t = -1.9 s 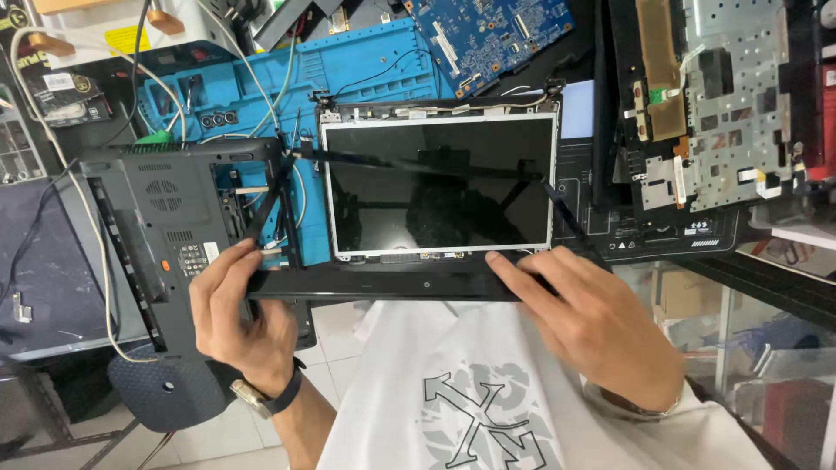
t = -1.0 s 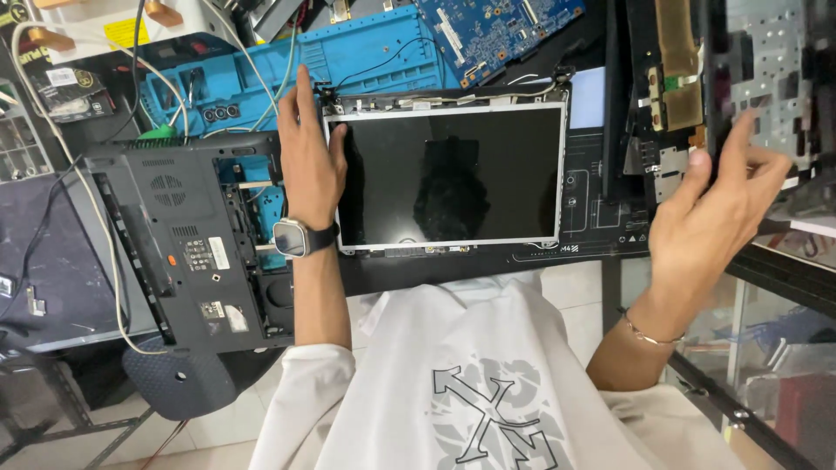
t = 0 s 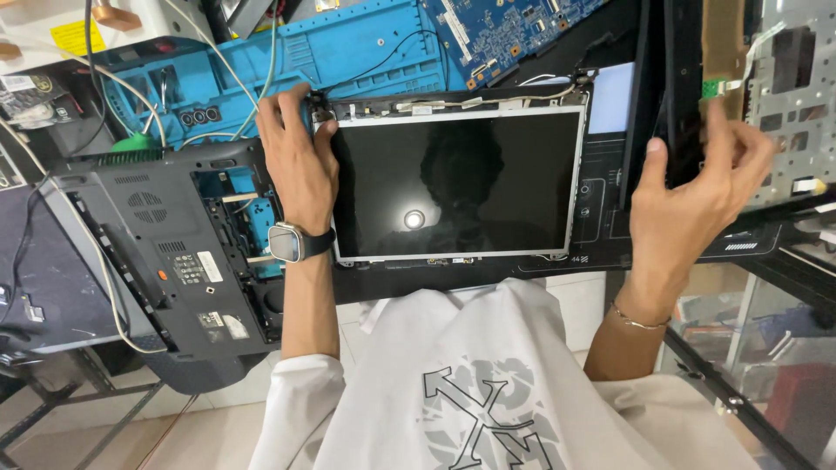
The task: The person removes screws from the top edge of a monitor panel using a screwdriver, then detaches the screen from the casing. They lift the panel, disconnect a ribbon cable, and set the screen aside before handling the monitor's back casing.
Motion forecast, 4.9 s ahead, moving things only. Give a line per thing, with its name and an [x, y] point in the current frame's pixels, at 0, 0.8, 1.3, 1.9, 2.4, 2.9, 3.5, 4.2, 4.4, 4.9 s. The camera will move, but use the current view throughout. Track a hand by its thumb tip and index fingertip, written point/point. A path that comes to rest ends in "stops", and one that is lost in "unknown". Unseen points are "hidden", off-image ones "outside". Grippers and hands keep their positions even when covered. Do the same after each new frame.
laptop LCD screen assembly: [452, 184] [452, 184] [452, 184] [452, 184] [452, 184] [440, 174] stops
left hand: [327, 124]/[303, 86] [300, 82]/[292, 88] [302, 78]/[291, 80] [307, 78]/[296, 82] [309, 69]/[296, 86] [303, 62]/[288, 86] stops
right hand: [655, 159]/[703, 112] [446, 200]/[450, 164] [444, 200]/[448, 163] [446, 198]/[450, 160] [452, 193]/[456, 155] [541, 91]/[582, 57] [540, 83]/[583, 58] [594, 57]/[589, 60] [593, 55]/[590, 60] [593, 102]/[592, 78]

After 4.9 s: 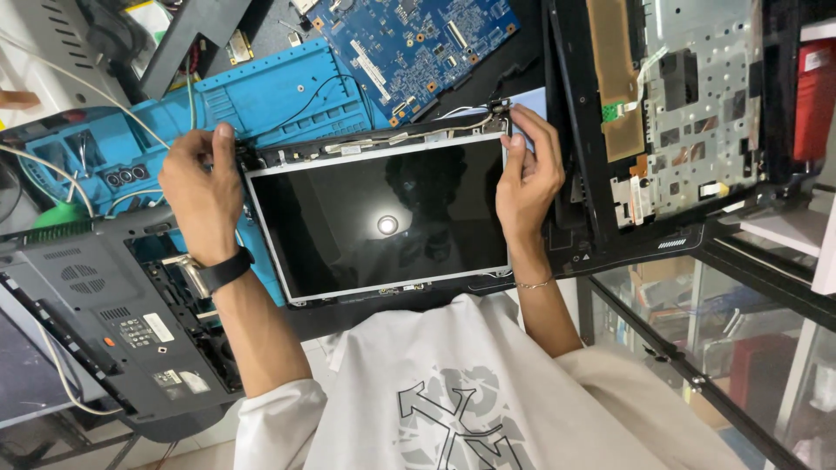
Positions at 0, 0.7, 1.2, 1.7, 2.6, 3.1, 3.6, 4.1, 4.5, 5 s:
laptop LCD screen assembly: [384, 215] [395, 216] [403, 208] [398, 211] stops
black-handled screwdriver: hidden [224, 236] [224, 236] [227, 242] [196, 206] [199, 199] [202, 194] [202, 193] [211, 191] [217, 185]
left hand: [227, 127]/[217, 145] [215, 271]/[161, 255] [211, 311]/[179, 281] [224, 269]/[210, 269] [188, 227]/[178, 224] [187, 223]/[185, 216] [177, 226]/[189, 217] [179, 218]/[189, 212] [211, 214]/[172, 196] [216, 211]/[177, 194]
right hand: [519, 133]/[515, 111] [500, 140]/[499, 115] [507, 138]/[508, 117] [500, 157]/[508, 129] [290, 226]/[267, 197] stops

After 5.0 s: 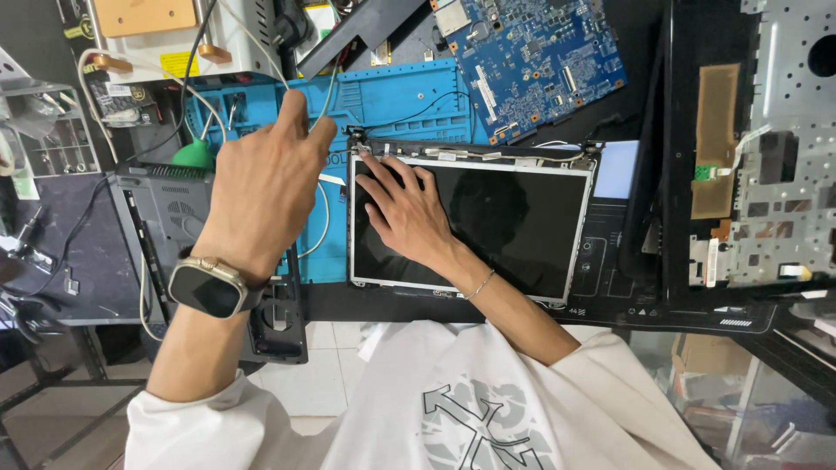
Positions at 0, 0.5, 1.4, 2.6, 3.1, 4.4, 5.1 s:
black-handled screwdriver: [332, 151] hidden hidden [332, 225] [306, 212] [315, 151] [343, 134]
left hand: [333, 169]/[309, 145] [307, 167]/[312, 152] [329, 156]/[300, 148] [306, 224]/[297, 221] [282, 215]/[271, 218] [303, 154]/[302, 154] [316, 148]/[324, 127]
right hand: [370, 209]/[363, 178] [368, 212]/[359, 182] [372, 216]/[366, 190] [521, 223]/[523, 218] [597, 225]/[615, 209] [369, 223]/[365, 177] [370, 223]/[367, 176]

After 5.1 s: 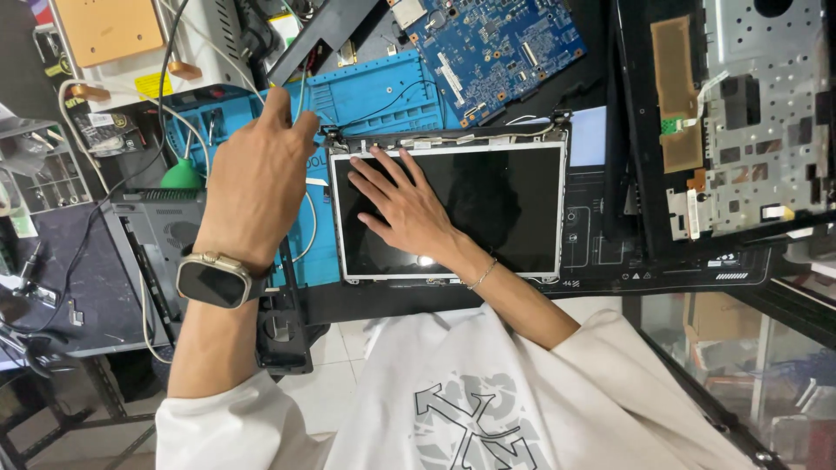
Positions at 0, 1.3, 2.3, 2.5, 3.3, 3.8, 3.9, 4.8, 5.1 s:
black-handled screwdriver: [321, 132] [323, 155] [501, 196] [414, 174] [313, 105] [280, 116] stops
left hand: [297, 148]/[302, 128] [316, 148]/[288, 152] [475, 192]/[456, 187] [396, 180]/[382, 181] [317, 134]/[312, 130] [289, 141]/[288, 138] [289, 141]/[286, 135] [281, 138]/[277, 137] [284, 135]/[281, 134]
right hand: [362, 220]/[354, 175] [389, 220]/[379, 201] [569, 211]/[568, 201] [583, 204]/[580, 191] [391, 209]/[385, 186] [370, 208]/[361, 184] [370, 208]/[360, 184] [343, 154]/[329, 119] [341, 150]/[332, 124]

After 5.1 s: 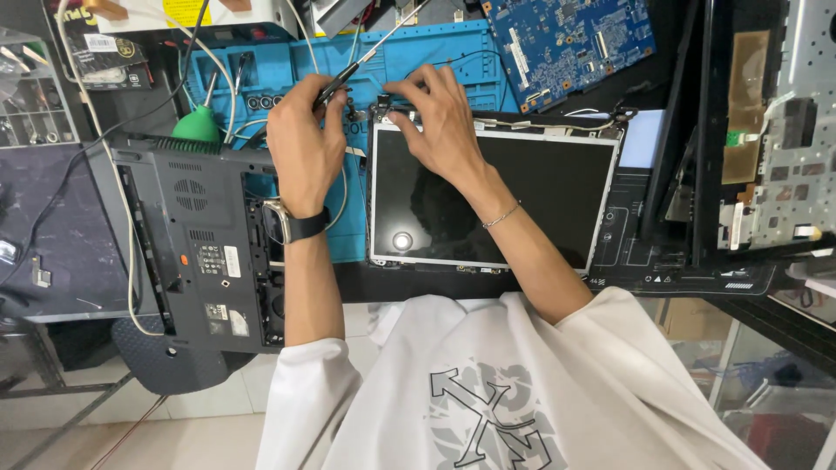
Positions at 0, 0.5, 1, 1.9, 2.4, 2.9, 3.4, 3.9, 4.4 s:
black-handled screwdriver: [350, 70] [367, 71] [331, 65] [368, 71] stops
left hand: [339, 92]/[334, 90] [355, 87]/[357, 82] [316, 84]/[313, 88] [368, 73]/[362, 109] [369, 70]/[352, 104] [369, 104]/[373, 84] [368, 106]/[376, 92] [367, 112]/[373, 103] [368, 106]/[370, 100]
right hand: [391, 118]/[388, 88] [376, 127]/[378, 115] [381, 126]/[384, 110] [381, 124]/[389, 115] stops

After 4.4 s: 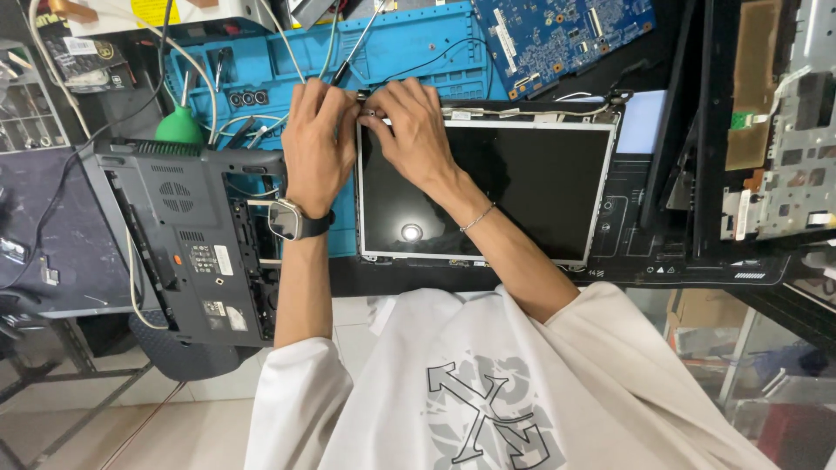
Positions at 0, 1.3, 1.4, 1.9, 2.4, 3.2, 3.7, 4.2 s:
left hand: [346, 106]/[347, 99] [345, 103]/[347, 97] [348, 107]/[347, 100] [357, 94]/[349, 93] [356, 84]/[348, 87] [351, 78]/[334, 59] [352, 78]/[339, 13] [358, 93]/[326, 65]
right hand: [364, 119]/[372, 110] [400, 141]/[371, 121] stops

